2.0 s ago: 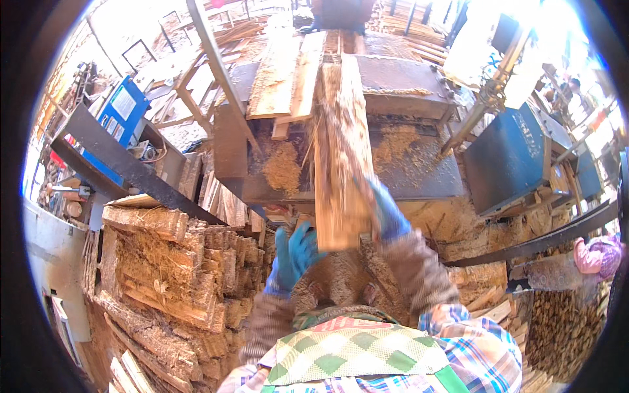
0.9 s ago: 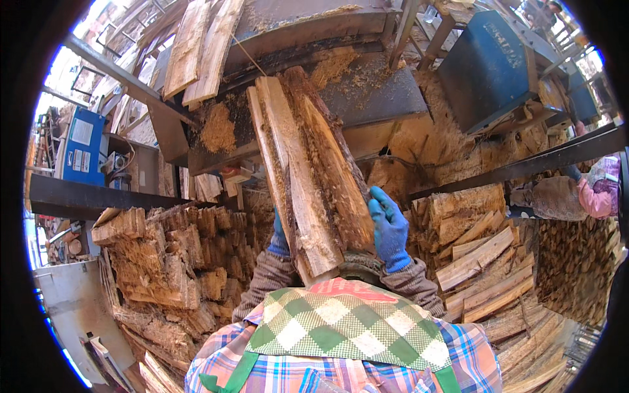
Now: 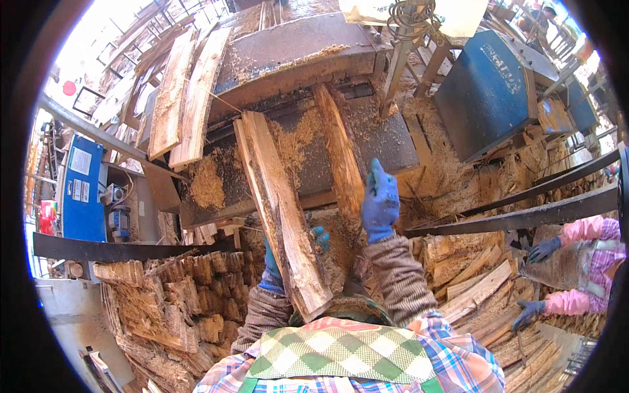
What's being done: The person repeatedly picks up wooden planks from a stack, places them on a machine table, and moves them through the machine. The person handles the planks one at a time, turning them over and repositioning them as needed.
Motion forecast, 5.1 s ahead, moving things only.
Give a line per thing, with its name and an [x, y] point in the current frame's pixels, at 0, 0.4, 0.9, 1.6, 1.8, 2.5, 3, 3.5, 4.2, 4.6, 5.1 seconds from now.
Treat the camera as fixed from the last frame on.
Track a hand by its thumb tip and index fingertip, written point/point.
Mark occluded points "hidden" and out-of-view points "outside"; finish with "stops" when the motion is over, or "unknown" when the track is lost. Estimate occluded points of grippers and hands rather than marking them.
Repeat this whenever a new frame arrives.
dark bark-covered wood slab: [341, 149] [329, 110] hidden hidden hidden hidden hidden hidden hidden hidden hidden
sawdust-covered plank with bark edge: [285, 211] [286, 213] [293, 220] [313, 188] [314, 183] [300, 164] [298, 145] [298, 147] [287, 149] [292, 138] [299, 127]
pale wooden plank: [265, 216] [265, 217] [262, 243] [261, 221] [261, 217] [262, 216] [262, 215] [259, 243] [240, 160] [222, 88] [222, 88]
left hand: [270, 229]/[307, 219] [262, 226]/[306, 214] [252, 242]/[280, 226] [248, 223]/[280, 212] [248, 223]/[280, 211] [247, 223]/[277, 211] [247, 226]/[279, 214] [256, 253]/[282, 238] [213, 177]/[256, 162] [240, 233]/[237, 236] [241, 212]/[231, 211]
right hand: [371, 178]/[378, 162] [361, 129]/[367, 120] [324, 266]/[335, 241] [345, 229]/[351, 208] [343, 223]/[353, 206] [327, 189]/[324, 175] [314, 152]/[313, 133] [322, 189]/[334, 170] [275, 224]/[275, 228] [287, 153]/[310, 123] [298, 166]/[316, 134]

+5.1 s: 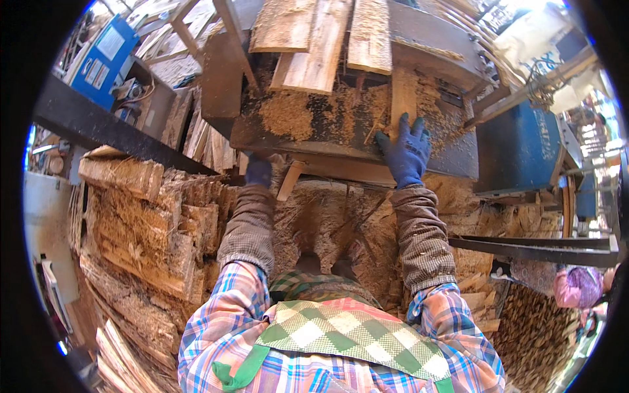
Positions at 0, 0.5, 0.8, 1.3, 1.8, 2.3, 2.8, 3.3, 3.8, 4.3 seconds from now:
sawdust-covered plank with bark edge: [404, 101] [386, 91] [411, 110] [390, 228] [389, 245] [416, 198] [419, 164] [401, 100] [397, 132] [402, 122]
left hand: [272, 157]/[259, 152] [252, 162]/[246, 159] [323, 195]/[333, 200] [389, 248]/[392, 244] [384, 252]/[390, 248] [401, 245]/[403, 239] [304, 217]/[287, 215] [363, 142]/[382, 125] [472, 57]/[449, 82] [313, 211]/[307, 225]
right hand: [380, 134]/[408, 114] [371, 130]/[397, 109] [385, 146]/[410, 129] [364, 312]/[396, 290] [390, 299]/[401, 283] [418, 247]/[424, 234] [427, 229]/[421, 221] [407, 164]/[399, 164] [407, 184]/[402, 177] [404, 188]/[400, 180]

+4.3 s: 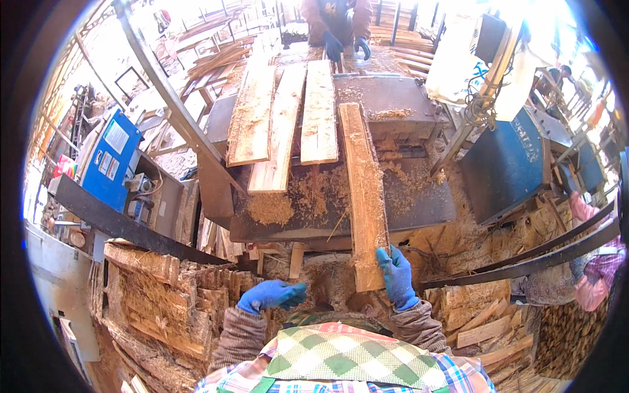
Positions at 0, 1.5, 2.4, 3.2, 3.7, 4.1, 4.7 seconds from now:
dark bark-covered wood slab: hidden hidden hidden [388, 148] [388, 148] [409, 240] [358, 77]
sawdust-covered plank with bark edge: [365, 195] [364, 253] [362, 257] [327, 243] [333, 251] [330, 253] [334, 247]
left hand: [305, 285]/[305, 297] [363, 268]/[356, 288] [352, 274]/[365, 278] [335, 265]/[341, 263] [331, 271]/[338, 268] [331, 271]/[338, 269] [336, 276]/[340, 272]
right hand: [380, 252]/[378, 244] [388, 306]/[388, 306] [387, 308]/[387, 310] [351, 294]/[351, 297] [398, 236]/[432, 211] [399, 293]/[424, 267] [398, 94]/[393, 96]

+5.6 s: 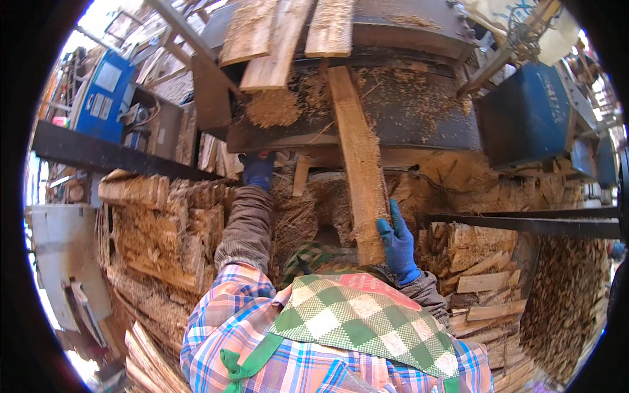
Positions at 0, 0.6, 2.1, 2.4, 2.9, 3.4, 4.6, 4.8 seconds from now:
sawdust-covered plank with bark edge: [361, 162] [372, 164] [408, 102] [402, 63] hidden hidden hidden hidden
pale wooden plank: [332, 20] [332, 20] [332, 20] [332, 20] [367, 58] [377, 157] [343, 122] [341, 105]
left hand: [269, 152]/[249, 148] [283, 133]/[271, 132] [401, 157]/[383, 127] [393, 123]/[381, 100] [361, 146]/[357, 130] [374, 204]/[374, 186] [345, 219]/[324, 171] [348, 168]/[325, 131]
right hand: [382, 224]/[394, 200] [389, 230]/[402, 210] [428, 120]/[436, 108] [402, 68]/[410, 63] [378, 106]/[370, 111] [388, 222]/[395, 203] [361, 171]/[371, 155] [365, 121]/[373, 106]

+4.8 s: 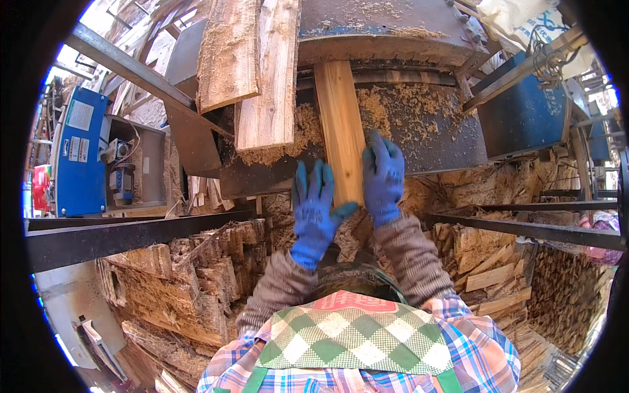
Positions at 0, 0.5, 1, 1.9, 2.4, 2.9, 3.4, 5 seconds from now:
pale wooden plank: [341, 133] [332, 68] hidden hidden hidden hidden hidden hidden
pale knotty wooden plank: [272, 74] [286, 67] [349, 200] [342, 137] [332, 75] hidden hidden hidden
narrow brown wood strip: hidden [256, 121] [304, 181] [298, 182] [309, 183] [454, 189] [447, 161] hidden
wide orange-toned wooden plank: [230, 51] [230, 51] [230, 51] [230, 51] [230, 51] [230, 51] [230, 51] [286, 40]
left hand: [356, 202]/[326, 164] [260, 148]/[271, 139] [316, 229]/[334, 217] [308, 229]/[313, 216] [319, 214]/[325, 205] [379, 181]/[373, 166] [324, 138]/[294, 120] [291, 214]/[304, 199]
right hand: [369, 150]/[377, 131] [368, 111]/[372, 100] [365, 256]/[378, 226] [369, 153]/[377, 137] [360, 160]/[360, 141] [462, 234]/[464, 219] [462, 193]/[457, 180] [307, 77]/[285, 75]

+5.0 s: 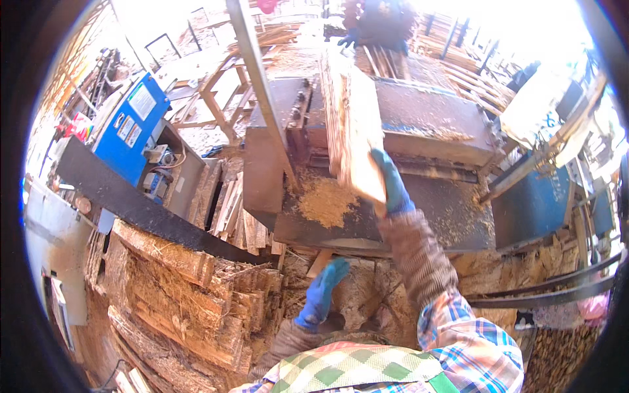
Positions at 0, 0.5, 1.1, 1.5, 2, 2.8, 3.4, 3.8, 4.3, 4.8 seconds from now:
wide orange-toned wooden plank: [364, 128] [402, 272] [446, 243] [444, 230] [440, 202] hidden hidden hidden hidden hidden
rough-edged wooden plank: [346, 123] [371, 242] [384, 258] [379, 250] [381, 245] [402, 252] [367, 244] [365, 231] [364, 221] [365, 200]
bunch of bark-edged planks: [334, 120] [352, 243] [369, 260] [367, 251] [369, 244] [378, 251] [318, 244] stops
left hand: [331, 269]/[341, 260] [347, 269]/[374, 261] [368, 281]/[384, 268] [362, 269]/[375, 261] [372, 274]/[378, 263] [377, 281]/[380, 268] [307, 262]/[330, 260] [303, 269]/[324, 268] [301, 264]/[324, 263] [303, 266]/[330, 263]
right hand: [375, 162]/[355, 155] [408, 312]/[401, 309] [462, 269]/[463, 257] [462, 253]/[462, 242] [463, 211]/[466, 210] [403, 303]/[419, 274] [380, 282]/[390, 263] [376, 264]/[382, 251] [379, 244]/[387, 229] [374, 216]/[379, 199]

